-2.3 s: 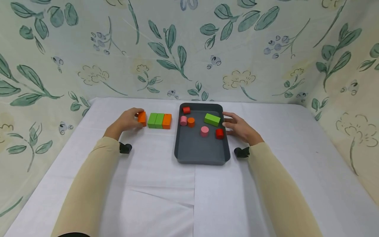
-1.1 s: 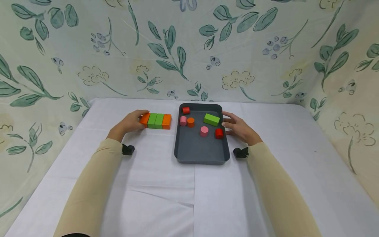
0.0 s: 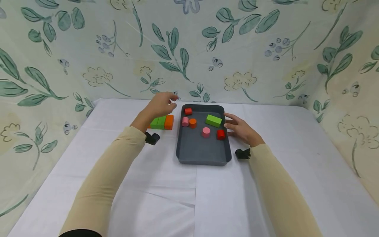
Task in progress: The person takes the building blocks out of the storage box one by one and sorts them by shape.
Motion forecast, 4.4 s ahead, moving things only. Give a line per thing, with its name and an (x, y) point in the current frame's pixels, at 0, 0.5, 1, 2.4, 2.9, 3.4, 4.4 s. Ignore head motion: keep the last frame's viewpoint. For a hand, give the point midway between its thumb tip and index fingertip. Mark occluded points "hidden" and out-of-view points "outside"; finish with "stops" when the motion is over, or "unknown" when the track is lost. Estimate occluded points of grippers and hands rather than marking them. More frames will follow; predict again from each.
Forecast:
green rectangular block: (214, 120) (214, 120) (216, 121) (210, 120) (210, 120) (208, 112) (175, 118)
left hand: (179, 102) (212, 111) (218, 116) (212, 121) (213, 119) (214, 112) (180, 117)

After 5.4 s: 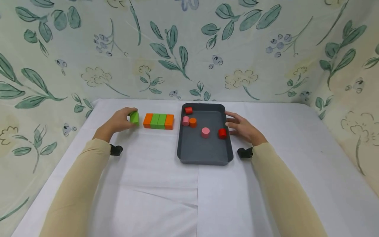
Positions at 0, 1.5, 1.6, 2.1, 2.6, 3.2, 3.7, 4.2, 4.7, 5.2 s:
pink cylinder block: (205, 132) (205, 132) (205, 132) (205, 132) (205, 132) (205, 132) (205, 132) (205, 132) (206, 132) (203, 122)
left hand: (139, 118) (145, 119) (145, 119) (145, 119) (148, 112) (190, 113) (209, 119) (209, 132) (211, 132) (208, 123)

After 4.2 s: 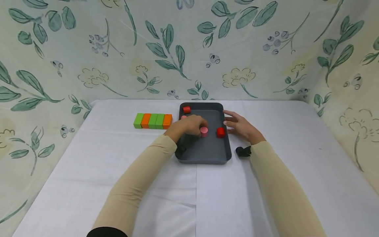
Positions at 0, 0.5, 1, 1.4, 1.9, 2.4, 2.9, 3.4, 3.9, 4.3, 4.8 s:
pink cylinder block: (204, 132) (204, 131) (201, 122) (180, 117) (163, 132) (164, 134) stops
left hand: (207, 131) (209, 131) (206, 123) (186, 119) (168, 133) (168, 135) (168, 134) (167, 134) (164, 129) (180, 118) (195, 116)

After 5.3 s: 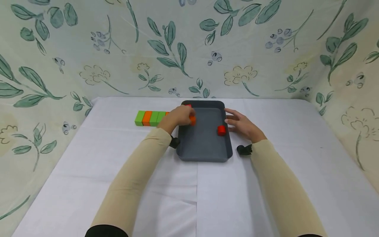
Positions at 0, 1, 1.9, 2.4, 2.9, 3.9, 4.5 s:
orange cylinder block: (192, 120) (194, 111) (152, 124) (153, 131) (155, 131) stops
left hand: (195, 119) (197, 110) (155, 124) (157, 130) (159, 130) (158, 131) (168, 113)

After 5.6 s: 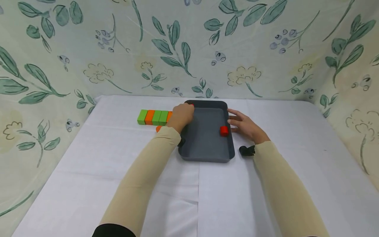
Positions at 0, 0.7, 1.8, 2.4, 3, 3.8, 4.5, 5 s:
pink cylinder block: hidden hidden (196, 112) (185, 116) (155, 126) (145, 131) (150, 129) (152, 130)
left hand: (194, 115) (195, 120) (200, 112) (190, 117) (160, 127) (150, 130) (155, 128) (156, 129)

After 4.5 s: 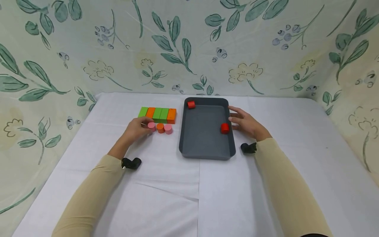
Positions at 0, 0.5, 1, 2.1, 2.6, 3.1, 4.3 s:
red cylinder block: (225, 128) (225, 128) (225, 128) (225, 128) (225, 128) (226, 129) (219, 118)
left hand: (155, 126) (156, 127) (153, 126) (220, 116) (223, 123) (226, 128) (223, 120)

